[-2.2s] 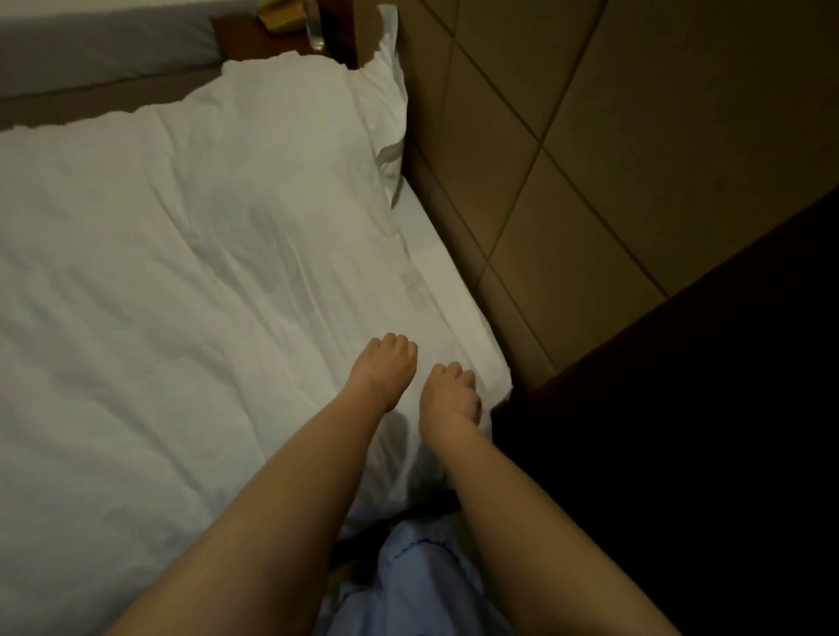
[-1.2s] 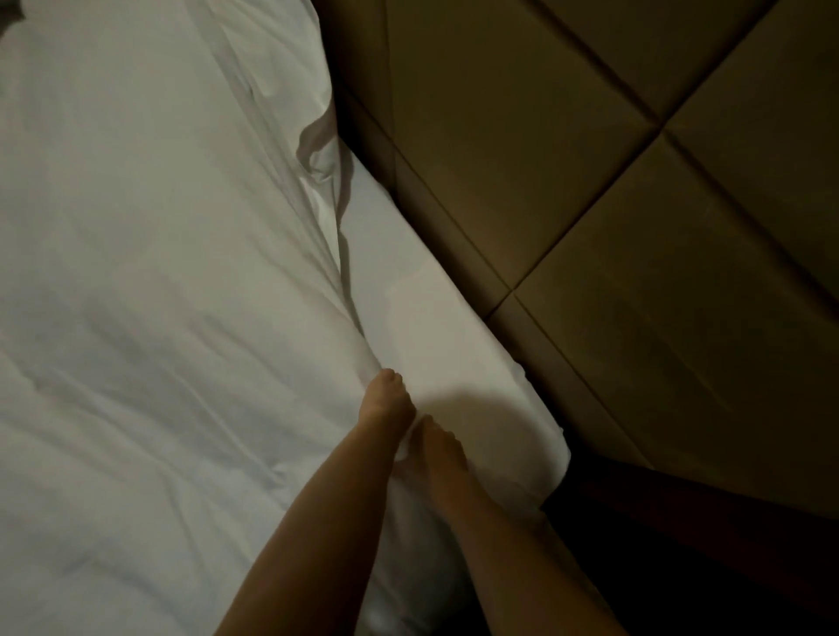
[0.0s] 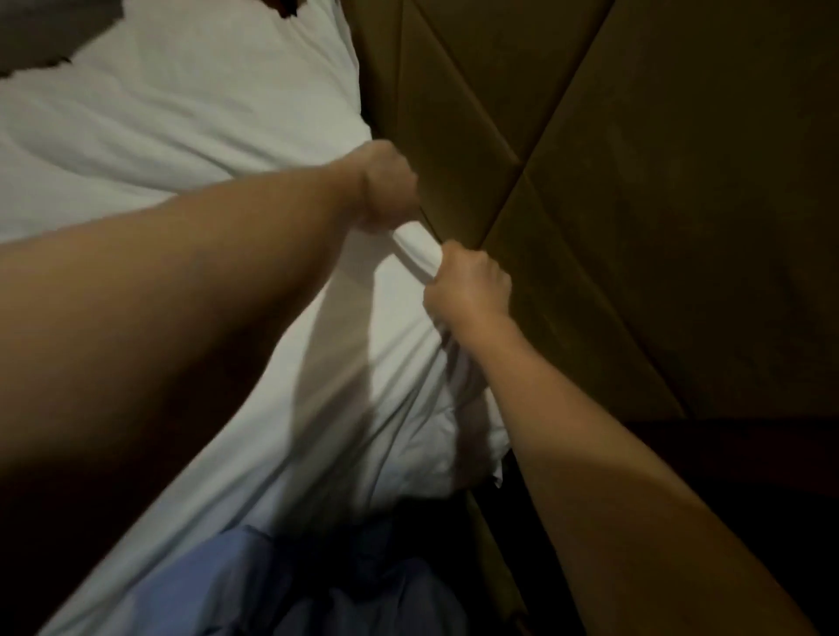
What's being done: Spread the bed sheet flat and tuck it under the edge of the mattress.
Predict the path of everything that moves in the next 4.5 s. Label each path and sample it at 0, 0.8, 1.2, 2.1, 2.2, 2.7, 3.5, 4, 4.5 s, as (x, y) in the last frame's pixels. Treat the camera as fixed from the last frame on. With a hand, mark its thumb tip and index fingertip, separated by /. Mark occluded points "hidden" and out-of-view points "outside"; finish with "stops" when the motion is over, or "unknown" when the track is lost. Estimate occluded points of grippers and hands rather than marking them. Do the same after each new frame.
white bed sheet (duvet cover): (170, 144) (233, 243) (262, 256) (253, 320) (248, 343) (229, 387) (24, 306) stops
left hand: (408, 200)/(396, 197) (439, 277)/(444, 262) (457, 343)/(454, 344) (456, 383)/(452, 389) (451, 393)/(448, 396) (492, 403)/(484, 395) (406, 444)/(415, 412) outside outside
right hand: (439, 274)/(445, 258) (455, 372)/(464, 360) (442, 391)/(463, 377) (468, 488)/(476, 481) (467, 496)/(480, 487) (526, 528)/(552, 522) (463, 516)/(462, 480) outside outside

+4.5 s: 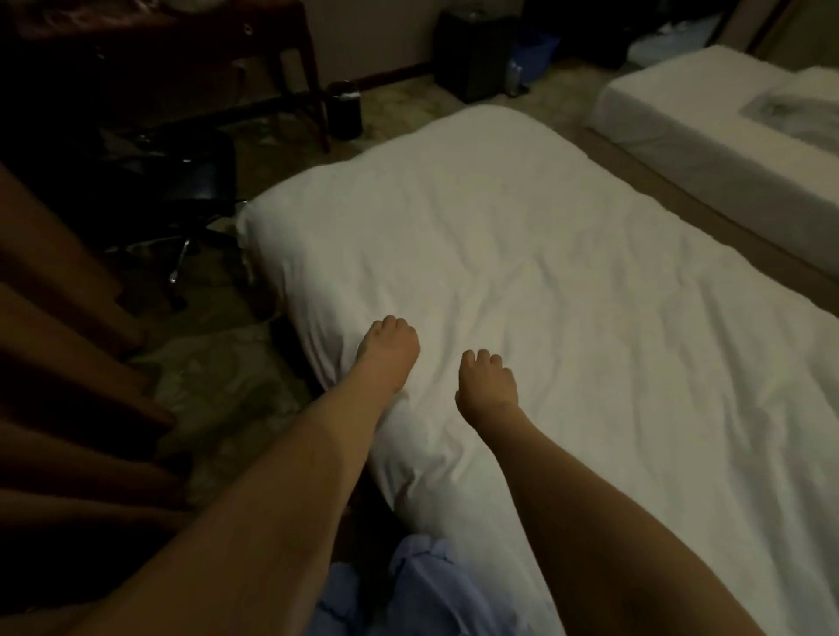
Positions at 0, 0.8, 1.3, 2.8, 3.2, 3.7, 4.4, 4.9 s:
left hand: (390, 354)/(397, 339) (214, 145)/(221, 141) (239, 83)/(246, 83) (517, 33)/(521, 39) (611, 39)/(616, 44) (745, 88)/(752, 95) outside outside
right hand: (468, 383)/(470, 361) (268, 169)/(269, 164) (270, 105)/(275, 103) (510, 53)/(519, 55) (597, 55)/(601, 62) (715, 101)/(721, 109) outside outside

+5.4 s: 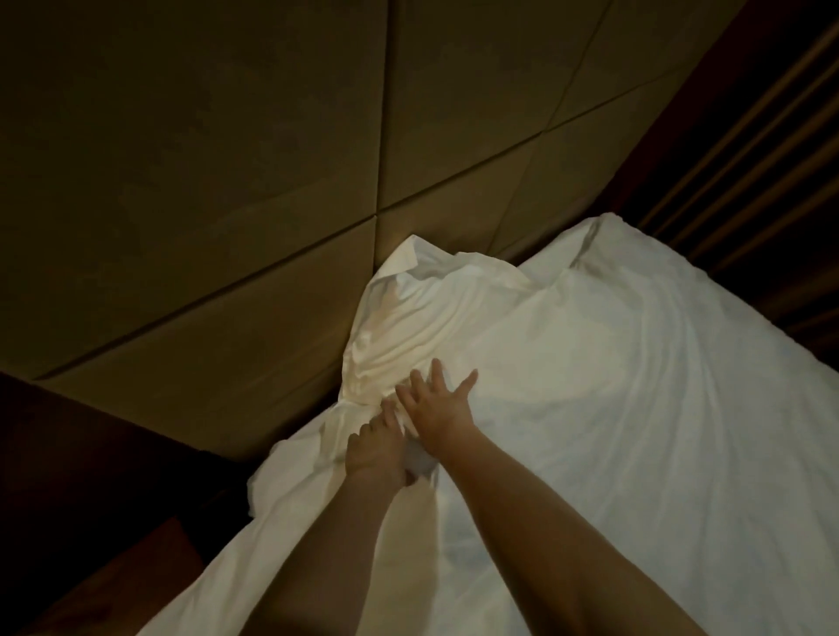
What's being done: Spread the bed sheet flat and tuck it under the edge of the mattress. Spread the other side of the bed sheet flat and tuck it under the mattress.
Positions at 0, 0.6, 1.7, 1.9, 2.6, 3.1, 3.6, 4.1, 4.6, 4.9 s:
white bed sheet (duvet cover): (669, 459) (693, 468) (570, 548) (666, 479) outside outside outside outside outside outside
left hand: (417, 464)/(384, 390) (406, 543)/(413, 502) (339, 303)/(344, 281) (320, 358)/(313, 340) outside/(723, 608) outside unknown
right hand: (415, 428)/(399, 379) (479, 412)/(469, 399) (448, 255)/(439, 221) (407, 353)/(392, 310) outside unknown

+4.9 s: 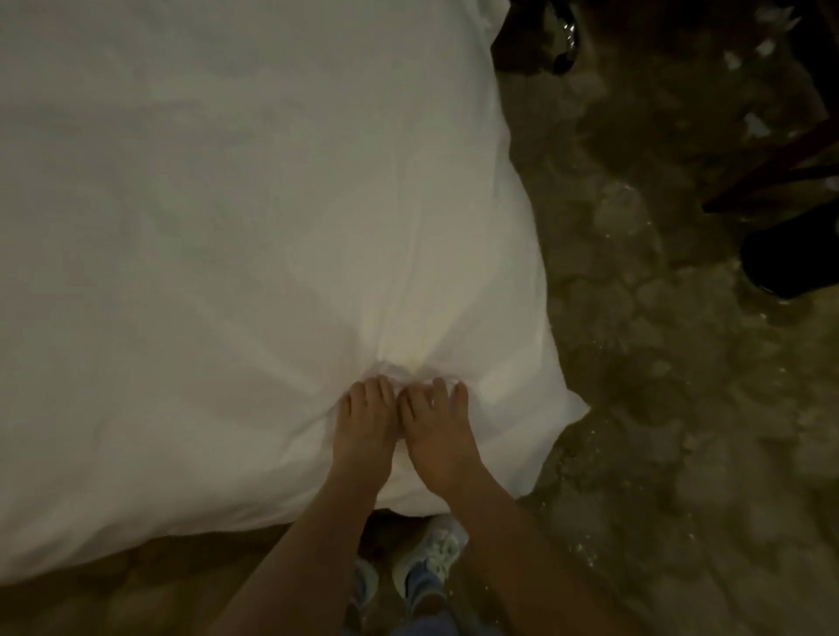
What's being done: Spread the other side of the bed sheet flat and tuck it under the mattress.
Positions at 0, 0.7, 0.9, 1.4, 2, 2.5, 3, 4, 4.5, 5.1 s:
white bed sheet (duvet cover): (210, 236) (43, 146) outside outside outside (43, 129) (116, 161) outside outside hidden
left hand: (372, 440)/(375, 407) (318, 427)/(328, 389) (279, 217)/(283, 200) outside (282, 236)/(285, 237) (282, 331)/(279, 257) (281, 335)/(267, 280) (194, 343)/(197, 361) (40, 505)/(44, 464) outside
right hand: (417, 441)/(418, 406) (374, 380)/(358, 346) (337, 285)/(312, 224) outside (335, 263)/(336, 206) (358, 364)/(350, 264) (388, 321)/(367, 280) (448, 353)/(422, 319) (410, 374)/(381, 311) outside

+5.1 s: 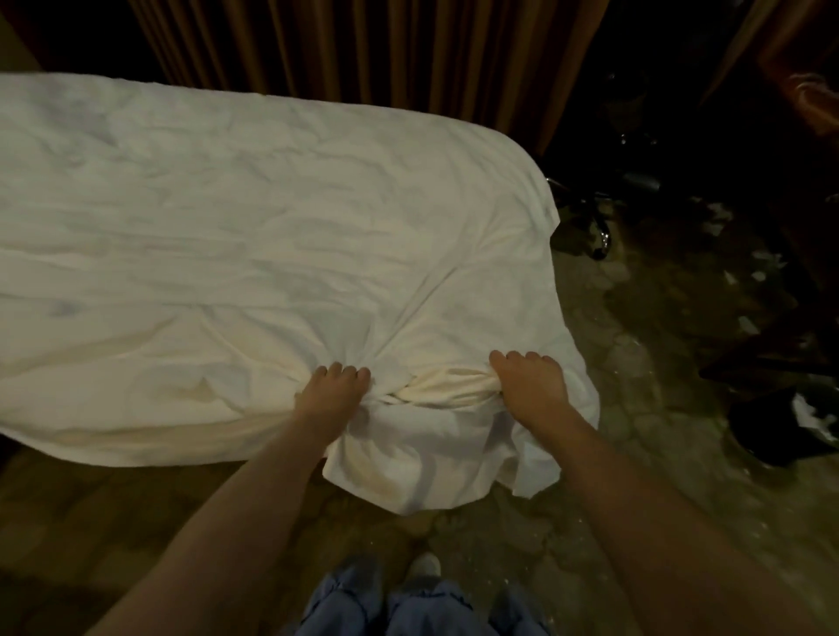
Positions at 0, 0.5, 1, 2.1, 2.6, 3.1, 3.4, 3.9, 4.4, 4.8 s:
white bed sheet (duvet cover): (236, 262) (243, 285) (209, 263) (228, 228) (281, 186) (356, 161) (360, 155) (393, 176) (378, 188) (398, 190)
left hand: (332, 427)/(348, 397) (425, 428)/(430, 357) (396, 307)/(398, 293) (416, 259)/(422, 250) (416, 203)/(419, 200) (455, 206)/(455, 201) (446, 183)/(447, 174) (471, 252)/(474, 234) (443, 330)/(446, 308) (468, 343)/(470, 310)
right hand: (500, 365)/(490, 349) (536, 313)/(530, 301) (355, 391)/(431, 339) (574, 280)/(566, 269) (537, 217)/(530, 205) (536, 208)/(532, 206) (523, 178)/(520, 173) (494, 254)/(491, 262) (469, 342)/(470, 326) (504, 342)/(497, 331)

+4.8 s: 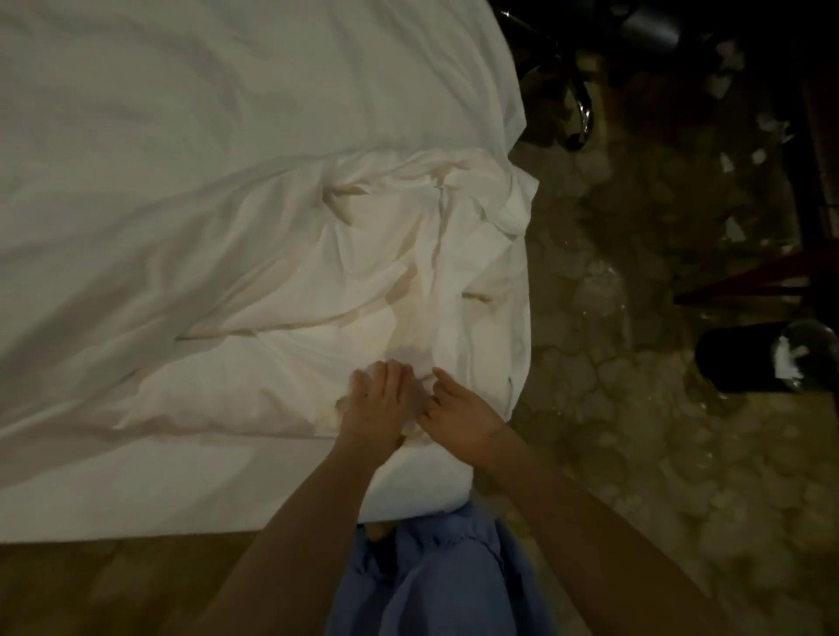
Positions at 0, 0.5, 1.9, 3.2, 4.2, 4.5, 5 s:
white bed sheet (duvet cover): (197, 184) (238, 189) (449, 146) (300, 133) (194, 162) stops
left hand: (394, 447)/(394, 379) (453, 421)/(455, 420) (628, 306)/(606, 303) (514, 212)/(494, 193) (468, 369)/(434, 369) (453, 528)/(430, 534) (222, 593)/(197, 588)
right hand: (451, 443)/(439, 424) (499, 403)/(485, 399) (654, 226)/(628, 225) (479, 163)/(480, 170) (499, 334)/(456, 340) (464, 486)/(426, 493) (290, 535)/(246, 528)

